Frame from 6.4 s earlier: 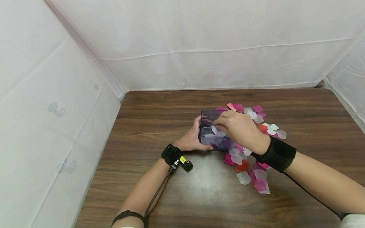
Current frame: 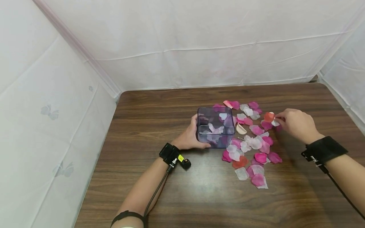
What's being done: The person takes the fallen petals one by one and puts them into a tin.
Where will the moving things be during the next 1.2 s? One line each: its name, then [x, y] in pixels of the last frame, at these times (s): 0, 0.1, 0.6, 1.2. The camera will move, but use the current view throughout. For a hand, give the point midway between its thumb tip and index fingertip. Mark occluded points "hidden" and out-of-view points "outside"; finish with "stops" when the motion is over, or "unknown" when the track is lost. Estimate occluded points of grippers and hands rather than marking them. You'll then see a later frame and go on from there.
white petal cluster: [274, 120] [275, 119] [265, 114] [250, 111]
red petal: [269, 117] [269, 119] [258, 120] [243, 123]
right hand: [273, 120] [273, 120] [264, 114] [251, 113]

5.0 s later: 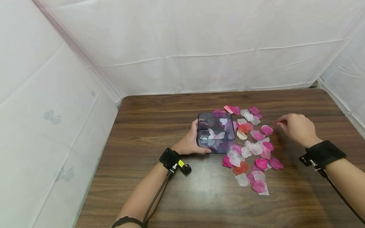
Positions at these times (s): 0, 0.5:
magenta petal: [278, 123] [249, 113]
right hand: [273, 124] [248, 116]

